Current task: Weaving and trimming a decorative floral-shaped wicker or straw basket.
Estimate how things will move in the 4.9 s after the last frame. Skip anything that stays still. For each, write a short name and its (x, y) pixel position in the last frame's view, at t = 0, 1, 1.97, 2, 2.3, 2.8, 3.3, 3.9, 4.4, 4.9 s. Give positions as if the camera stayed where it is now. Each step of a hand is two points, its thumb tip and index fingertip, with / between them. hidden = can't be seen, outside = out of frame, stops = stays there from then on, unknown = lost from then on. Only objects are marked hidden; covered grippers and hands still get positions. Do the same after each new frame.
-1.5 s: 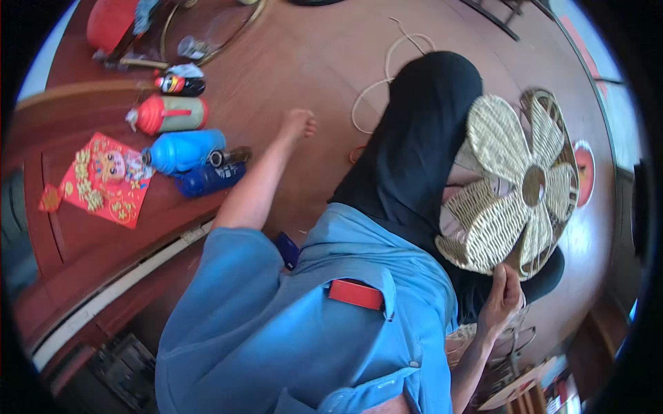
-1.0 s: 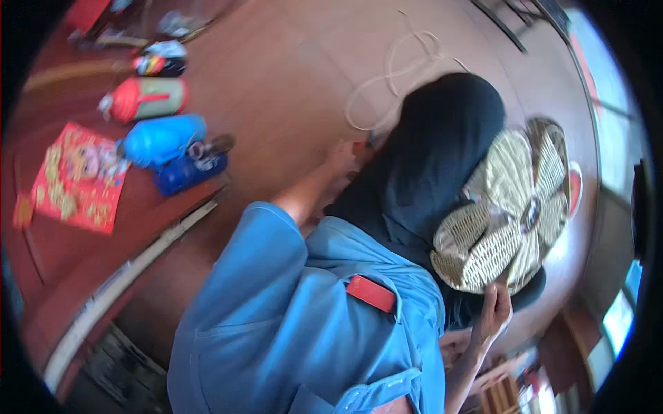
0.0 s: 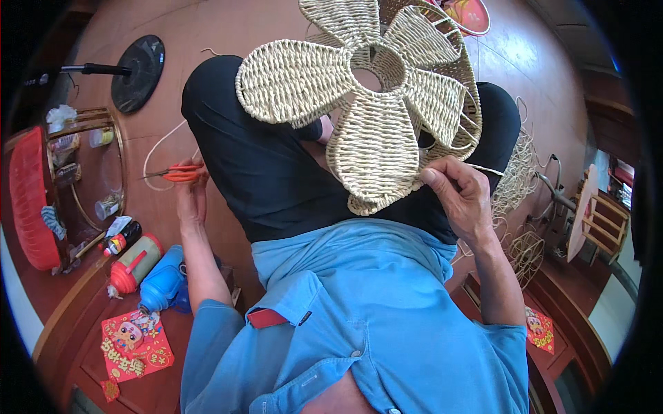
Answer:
orange-handled scissors: (176, 173) (158, 211) (332, 186) (333, 186) (334, 184) (329, 193) (292, 154) hidden hidden hidden
short piece of straw cord: (483, 169) (483, 179) (493, 177) (493, 177) (496, 178) (503, 184) (472, 178) (525, 176) (571, 176) (476, 229)
left hand: (187, 173)/(186, 160) (172, 201)/(168, 194) (294, 195)/(297, 188) (294, 195)/(297, 187) (297, 190)/(298, 185) (297, 204)/(298, 191) (324, 160)/(324, 160) (216, 167)/(220, 172) (246, 171)/(248, 175) (248, 202)/(257, 128)
right hand: (424, 171)/(426, 175) (427, 164)/(428, 169) (419, 169)/(418, 171) (419, 170)/(418, 171) (420, 170)/(416, 169) (437, 158)/(428, 165) (446, 163)/(438, 168) (528, 161)/(477, 171) (612, 161)/(594, 186) (435, 196)/(389, 228)

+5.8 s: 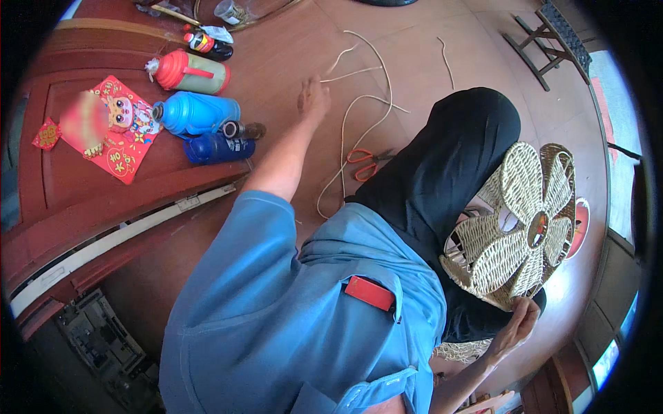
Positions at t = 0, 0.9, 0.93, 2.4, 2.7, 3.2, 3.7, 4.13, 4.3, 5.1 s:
flower-shaped woven straw basket: (520, 228) (521, 235) (518, 231) (505, 213) (513, 211) (521, 217) (510, 219) (503, 221) (510, 222) (525, 253)
long straw cord: (363, 98) (374, 125) (364, 134) (531, 224) (540, 226) (546, 218) (534, 215) (526, 212) (545, 178) (479, 222)
left hand: (325, 82)/(319, 79) (338, 86)/(334, 83) (339, 75)/(337, 73) (455, 254)/(452, 248) (466, 243)/(467, 233) (547, 144)/(532, 145) (533, 152)/(516, 150) (511, 145)/(494, 136) (524, 151)/(510, 135) (425, 107)/(422, 96)
right hand: (527, 303)/(519, 303) (524, 307)/(527, 305) (525, 306)/(529, 303) (566, 224)/(572, 219) (562, 228)/(561, 228) (541, 274)/(532, 276) (529, 275)/(521, 274) (529, 275)/(523, 275) (535, 276)/(530, 274) (487, 292)/(484, 288)

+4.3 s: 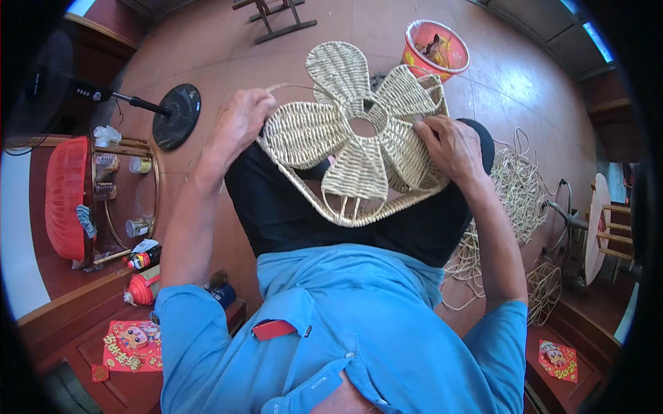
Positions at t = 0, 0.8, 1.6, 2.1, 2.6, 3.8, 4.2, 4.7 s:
flower-shaped woven straw basket: (358, 132) (354, 138) (354, 138) (357, 138) (353, 139) (356, 146) stops
long straw cord: (309, 88) (285, 186) (291, 187) (331, 206) (325, 203) (354, 197) (359, 202) (274, 227)
left hand: (277, 107)/(270, 111) (207, 184)/(207, 179) (266, 183)/(273, 174) (315, 204)/(323, 158) (318, 207)/(321, 167) (345, 193)/(348, 189) (347, 204)/(353, 196) (350, 211)/(356, 204)
right hand: (420, 122)/(425, 125) (372, 198)/(374, 197) (359, 217)/(352, 203) (359, 221)/(342, 177) (353, 219)/(338, 198) (380, 245)/(374, 227) (371, 259)/(369, 221) (367, 260)/(365, 224)

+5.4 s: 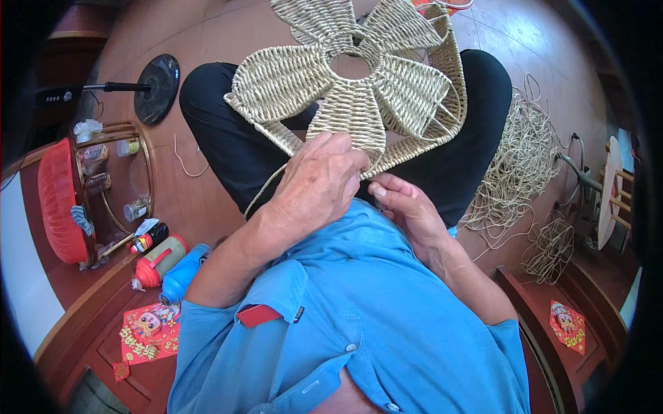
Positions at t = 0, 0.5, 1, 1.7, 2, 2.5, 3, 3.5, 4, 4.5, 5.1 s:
long straw cord: (265, 186) (268, 183) (265, 185) (267, 182) (353, 169) (357, 172) (360, 165) (251, 208) (273, 187) stops
left hand: (355, 173)/(361, 164) (357, 171)/(361, 164) (356, 170)/(360, 160) (357, 192)/(366, 182) (336, 172)/(340, 160) (341, 175)/(339, 167) (358, 148)/(351, 140) (338, 169)/(352, 139) (341, 175)/(360, 119) (343, 174)/(362, 116) (338, 179)/(360, 140)
right hand: (374, 190)/(363, 180) (371, 176)/(369, 180) (400, 192)/(391, 194) (373, 191)/(369, 178) (379, 185)/(365, 175) (373, 200)/(361, 190) (368, 180)/(370, 169) (368, 169)/(372, 168) (366, 167)/(370, 158) (367, 167)/(370, 147) (364, 180)/(368, 168)

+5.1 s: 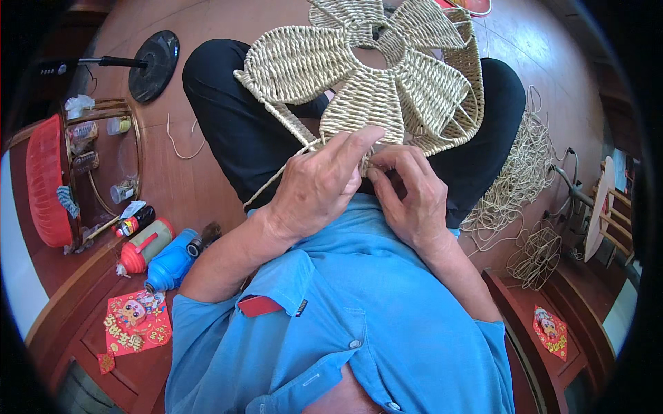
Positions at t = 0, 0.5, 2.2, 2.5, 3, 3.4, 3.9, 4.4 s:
long straw cord: (280, 172) (284, 167) (351, 156) (317, 144) (309, 172) (314, 154) (315, 176) (344, 155)
left hand: (348, 170)/(378, 132) (329, 175)/(352, 160) (329, 160)/(358, 134) (301, 141)/(297, 118) (286, 185)/(283, 185) (291, 134)/(307, 163) (271, 137)/(279, 164) (322, 135)/(334, 164)
right hand: (376, 173)/(381, 161) (373, 178)/(375, 165) (356, 181)/(350, 167) (354, 183)/(349, 165) (355, 180)/(352, 165) (347, 177)/(351, 165) (344, 178)/(354, 171) (339, 179)/(357, 174)

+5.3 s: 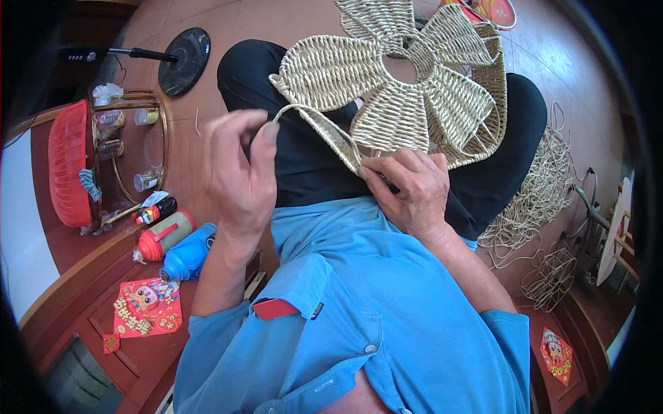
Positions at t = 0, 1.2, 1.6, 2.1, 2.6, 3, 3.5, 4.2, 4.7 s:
long straw cord: (306, 109) (314, 159) (332, 148) (282, 167) (231, 176) (319, 154) (248, 182) (341, 128) (309, 142)
left hand: (270, 123)/(265, 122) (345, 163)/(345, 163) (345, 173)/(333, 169) (206, 169)/(219, 172) (124, 202)/(128, 205) (262, 155)/(259, 146) (153, 147)/(147, 144) (325, 129)/(325, 118) (358, 168)/(362, 158)
right hand: (367, 172)/(371, 168) (366, 178)/(371, 171) (360, 181)/(372, 171) (345, 175)/(372, 170) (346, 172)/(366, 165) (347, 175)/(367, 159) (348, 177)/(364, 151) (369, 164)/(375, 159) (396, 154)/(405, 150)

